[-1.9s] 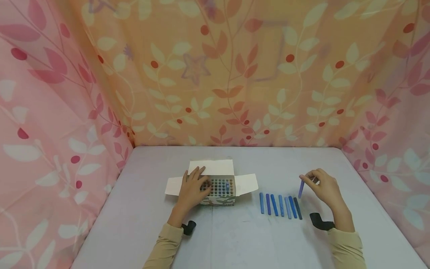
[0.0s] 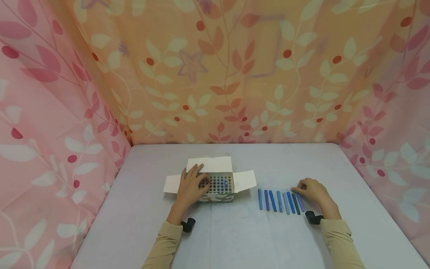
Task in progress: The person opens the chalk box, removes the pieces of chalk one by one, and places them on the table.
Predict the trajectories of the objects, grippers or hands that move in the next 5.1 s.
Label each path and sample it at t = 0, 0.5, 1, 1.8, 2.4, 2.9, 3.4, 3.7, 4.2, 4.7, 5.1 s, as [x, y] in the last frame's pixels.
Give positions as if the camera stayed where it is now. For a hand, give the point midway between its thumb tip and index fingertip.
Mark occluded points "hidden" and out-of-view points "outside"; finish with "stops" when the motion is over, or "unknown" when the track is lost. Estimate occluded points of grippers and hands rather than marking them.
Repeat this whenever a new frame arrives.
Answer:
grayish blue chalk stick: hidden hidden hidden hidden hidden [227, 183] [226, 182] [227, 180] [228, 178] [241, 171] [254, 170]
right hand: [296, 193] [297, 189] [287, 177] [255, 170] [233, 178] [226, 183] [226, 183] [226, 180] [231, 176] [245, 168] [258, 167]

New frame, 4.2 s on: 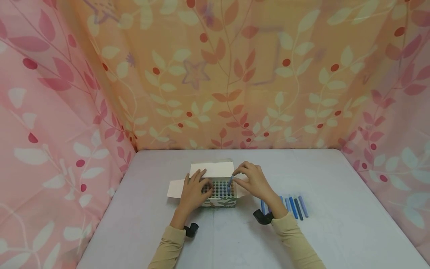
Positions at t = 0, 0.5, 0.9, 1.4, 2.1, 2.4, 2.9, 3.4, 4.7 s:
grayish blue chalk stick: [230, 182] [243, 175] [256, 173] [271, 175] [291, 182] [300, 187] [307, 194] [311, 203] [309, 206]
right hand: [233, 180] [247, 172] [260, 170] [276, 170] [296, 175] [304, 180] [310, 188] [310, 195] [306, 197]

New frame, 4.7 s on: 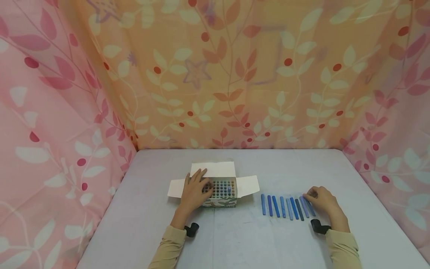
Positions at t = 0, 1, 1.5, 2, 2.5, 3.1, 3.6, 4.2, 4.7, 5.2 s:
blue chalk stick: hidden [229, 189] [229, 189] [229, 189] [229, 189] [230, 188] [230, 186] [238, 178] [257, 175] [279, 179]
right hand: [308, 198] [286, 179] [265, 178] [246, 179] [231, 188] [229, 190] [228, 186] [240, 175] [261, 170] [284, 174]

